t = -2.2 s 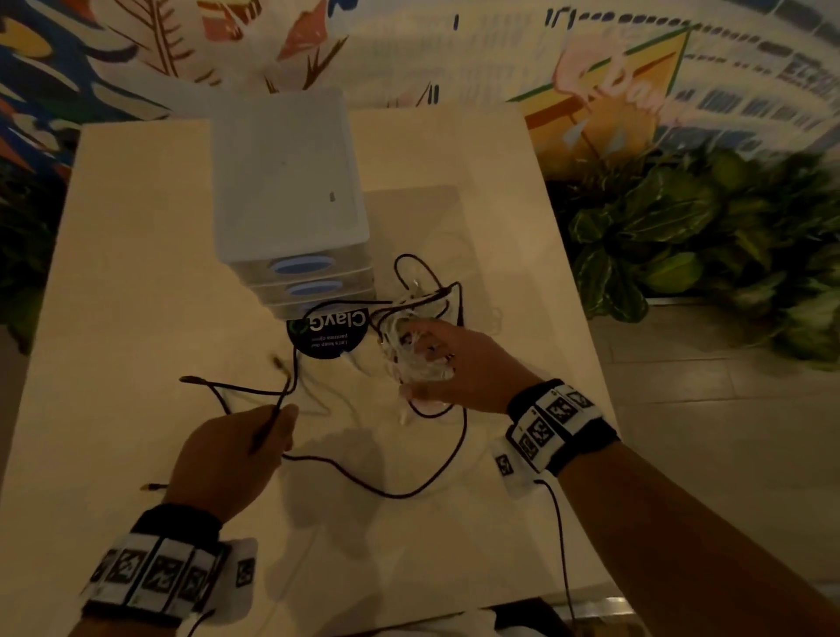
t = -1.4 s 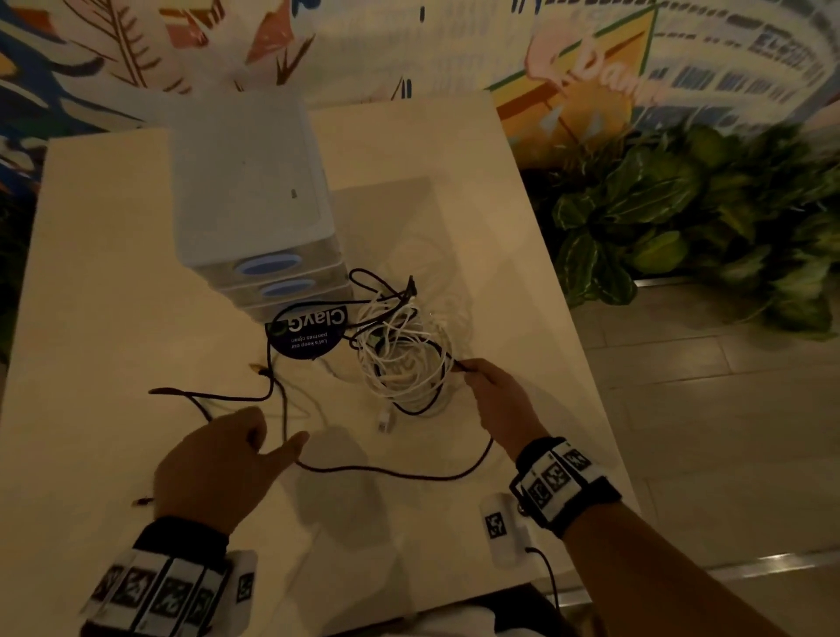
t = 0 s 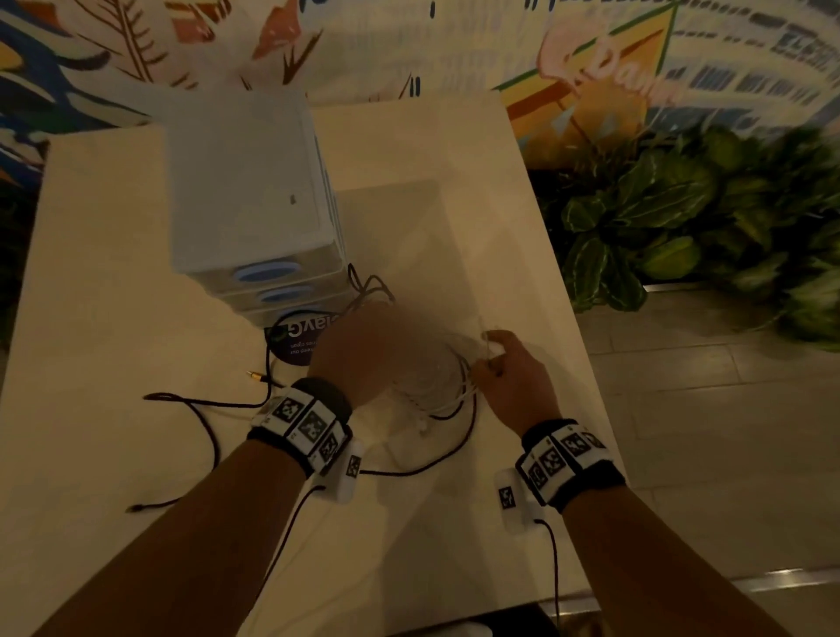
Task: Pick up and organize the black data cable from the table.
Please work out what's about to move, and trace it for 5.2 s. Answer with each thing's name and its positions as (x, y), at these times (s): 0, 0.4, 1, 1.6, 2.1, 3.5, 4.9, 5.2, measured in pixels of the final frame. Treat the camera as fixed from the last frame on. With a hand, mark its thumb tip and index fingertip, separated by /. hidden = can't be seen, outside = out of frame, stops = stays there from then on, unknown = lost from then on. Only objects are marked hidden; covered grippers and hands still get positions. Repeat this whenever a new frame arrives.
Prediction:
long black cable with gold plug: (394, 473) (394, 452) (439, 357) (432, 329) (415, 302) (406, 277) (367, 272) (378, 286)
tangled white cables: (427, 374) (419, 381) (390, 353) (389, 360) (389, 356) (379, 366) (387, 376) (388, 378)
second black cable: (403, 406) (403, 406) (403, 406) (403, 406) (403, 406) (403, 406) (399, 419) (404, 424)
left hand: (417, 341)/(419, 334) (400, 323)/(399, 315) (427, 406)/(423, 403) (401, 403)/(397, 410) (386, 422)/(392, 391) (385, 451)/(372, 439) (334, 349)/(347, 339) (329, 362)/(351, 349)
right hand: (474, 364)/(482, 341) (457, 378)/(448, 373) (462, 305)/(450, 307) (448, 303)/(436, 307) (424, 335)/(423, 337) (528, 280)/(504, 286) (413, 342)/(414, 348) (415, 357)/(422, 363)

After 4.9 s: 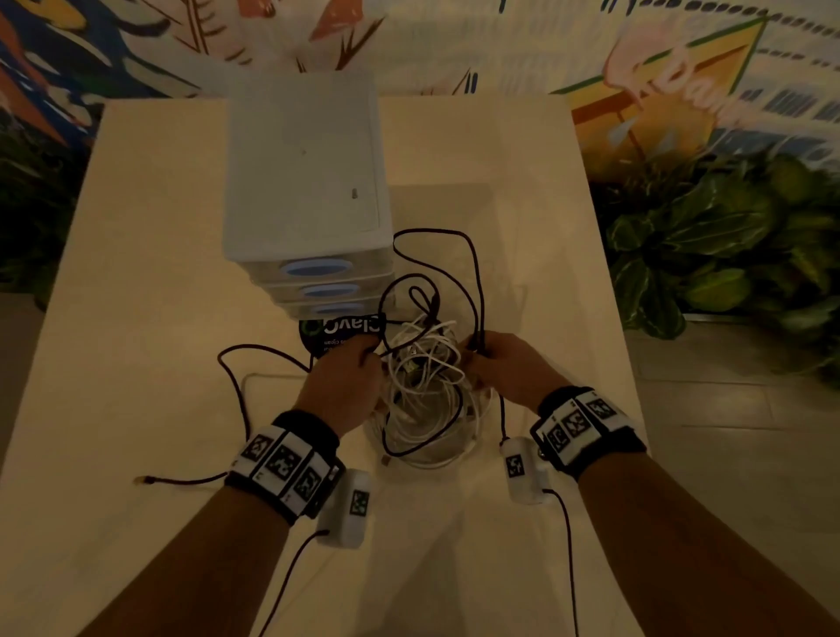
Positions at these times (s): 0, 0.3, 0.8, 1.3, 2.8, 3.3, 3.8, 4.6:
long black cable with gold plug: (413, 276) (423, 291) (412, 302) (402, 264) (340, 235) (316, 212) (292, 198) (245, 255)
tangled white cables: (427, 390) (427, 392) (430, 395) (425, 405) (418, 424) (419, 433) (423, 434) (425, 437)
second black cable: (433, 437) (437, 442) (453, 452) (464, 438) (434, 306) (435, 309) stops
left hand: (371, 354)/(384, 344) (364, 366)/(388, 355) (381, 354)/(388, 360) (340, 325)/(354, 330) (337, 343)/(328, 322) (320, 324)/(325, 322) (362, 363)/(366, 368) (339, 333)/(358, 325)
right hand: (453, 355)/(453, 362) (452, 370)/(459, 377) (442, 360)/(442, 362) (480, 324)/(495, 318) (371, 382)/(370, 379) (368, 385)/(375, 385) (372, 383)/(379, 384) (373, 383)/(382, 387)

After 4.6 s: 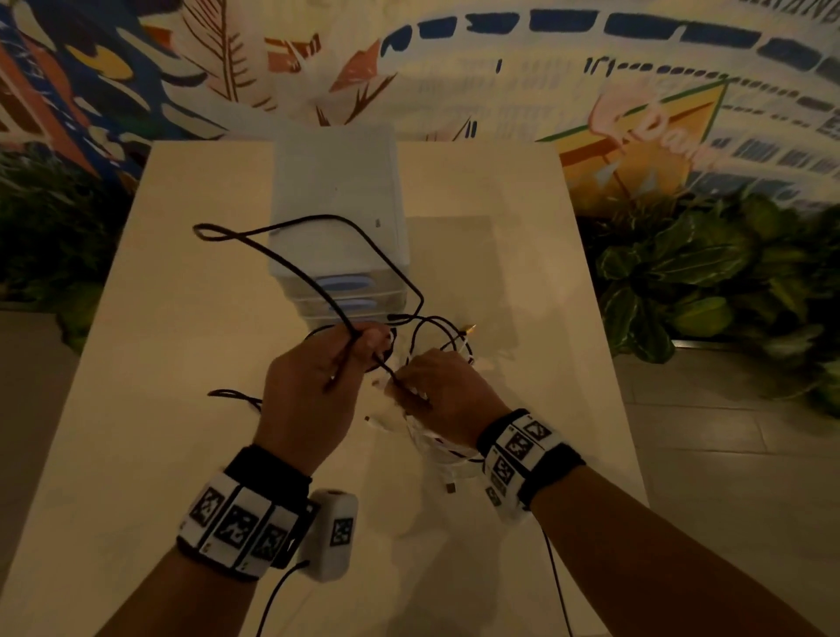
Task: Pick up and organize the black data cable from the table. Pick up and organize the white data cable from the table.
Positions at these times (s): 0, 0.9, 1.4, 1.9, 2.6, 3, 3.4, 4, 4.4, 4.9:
long black cable with gold plug: (295, 269) (232, 280) (185, 309) (214, 360) (127, 436) (171, 452) (166, 433) (313, 544) outside outside
tangled white cables: (436, 427) (449, 432) (459, 420) stops
second black cable: (446, 326) (465, 331) hidden hidden (468, 371) stops
left hand: (368, 334)/(381, 329) (363, 327)/(384, 337) (208, 293)/(251, 304) (152, 366)/(209, 367) (39, 333)/(135, 363) (122, 406)/(181, 399) (150, 418)/(193, 454) (219, 534)/(245, 561) (241, 616)/(253, 562) (342, 588)/(316, 563)
right hand: (388, 385)/(395, 391) (406, 391)/(412, 391) (416, 358)/(430, 348) (373, 328)/(372, 327) (248, 508)/(245, 477) (237, 357)/(210, 363) (185, 460)/(226, 354) outside outside outside

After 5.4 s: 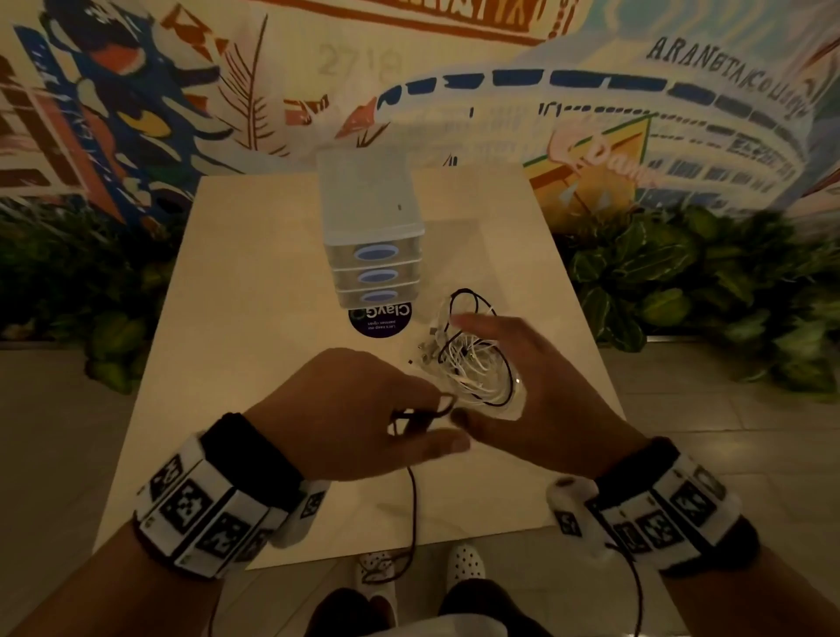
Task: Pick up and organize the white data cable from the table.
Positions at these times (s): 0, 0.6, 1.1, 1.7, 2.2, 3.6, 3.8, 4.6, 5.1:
long black cable with gold plug: (413, 479) (542, 378) (508, 430) (403, 312) (396, 368) (414, 438) (421, 441) (421, 448) (412, 450)
tangled white cables: (472, 361) (472, 361) (472, 361) (472, 361) (472, 361) (474, 342) (477, 347) (477, 350) (481, 354)
second black cable: (472, 328) (472, 328) (472, 328) (472, 328) (472, 328) (451, 322) (453, 321) (454, 323) (462, 326)
left hand: (460, 428)/(410, 423) (386, 384)/(372, 380) (445, 345)/(446, 363) (419, 276)/(433, 295) (340, 224)/(361, 240) (414, 346)/(405, 347) (411, 339)/(396, 345) (404, 352)/(388, 356) (397, 352)/(403, 343)
right hand: (458, 414)/(455, 335) (575, 387)/(575, 420) (541, 433)/(508, 372) (398, 334)/(393, 356) (460, 340)/(460, 364) (486, 337)/(479, 324) (521, 320)/(517, 304) (494, 334)/(493, 324) (498, 333)/(502, 330)

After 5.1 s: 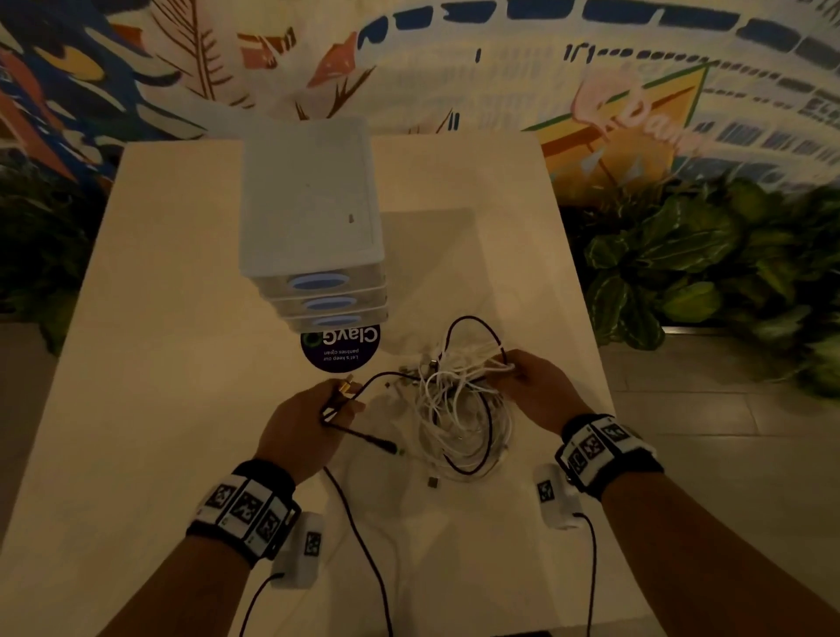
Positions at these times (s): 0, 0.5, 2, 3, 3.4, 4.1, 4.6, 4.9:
long black cable with gold plug: (361, 541) (361, 544) (344, 565) (349, 539) (342, 537) (332, 542) stops
tangled white cables: (459, 407) (459, 410) (450, 426) (439, 405) (435, 412) (441, 397) (437, 396) (420, 388)
second black cable: (444, 355) (445, 364) (417, 387) (423, 387) (392, 370) (416, 375) (417, 375) (407, 373)
left hand: (353, 404)/(360, 390) (350, 402)/(370, 380) (352, 409)/(357, 402) (338, 384)/(347, 367) (325, 373)/(332, 358) (311, 376)/(322, 378) (307, 378)/(319, 378) (308, 385)/(319, 379)
right hand: (485, 375)/(491, 369) (502, 408)/(497, 413) (477, 397)/(475, 403) (452, 352)/(446, 344) (420, 390)/(418, 369) (501, 336)/(488, 327) (480, 401)/(486, 410) (452, 400)/(462, 397)

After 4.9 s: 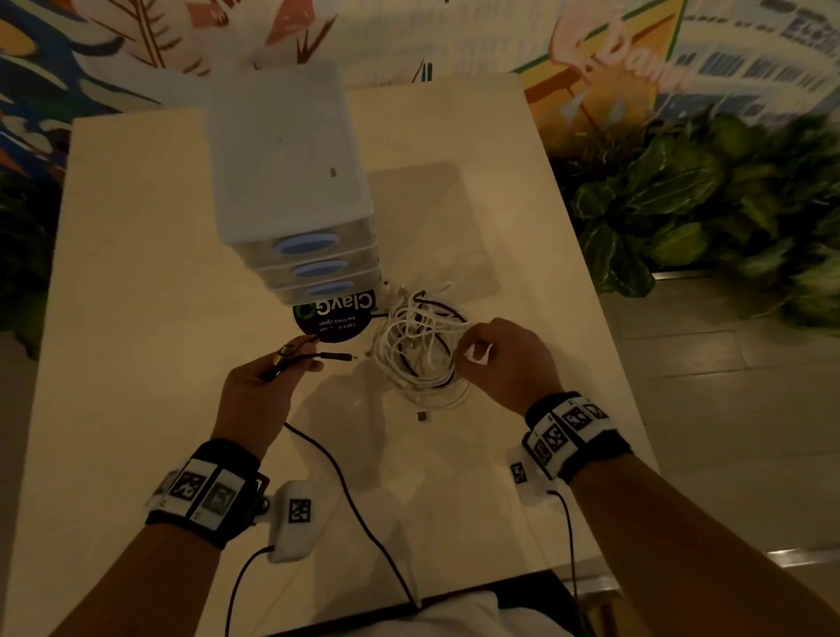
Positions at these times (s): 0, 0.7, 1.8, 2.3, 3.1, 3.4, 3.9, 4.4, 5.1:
long black cable with gold plug: (354, 510) (346, 534) (386, 523) (386, 509) (375, 515) (377, 513) (376, 514) (364, 506) (360, 492)
tangled white cables: (423, 348) (422, 341) (435, 376) (426, 382) (408, 387) (407, 395) (405, 396) (394, 376) (388, 379)
second black cable: (407, 335) (366, 336) (425, 358) (461, 380) (477, 392) (387, 415) (419, 416) (496, 382) (404, 410)
left hand: (307, 354)/(318, 347) (331, 413)/(316, 370) (437, 358)/(439, 338) (431, 353)/(427, 344) (404, 362)/(397, 356) (411, 370)/(402, 359) (409, 366)/(400, 357) (394, 357)/(380, 341) (397, 363)/(386, 345)
right hand: (455, 357)/(465, 353) (436, 316)/(451, 343) (440, 365)/(430, 357) (449, 327)/(456, 370) (482, 365)/(471, 365) (395, 361)/(423, 380) (412, 367)/(415, 388) (493, 373)/(481, 368) (401, 357)/(407, 352)

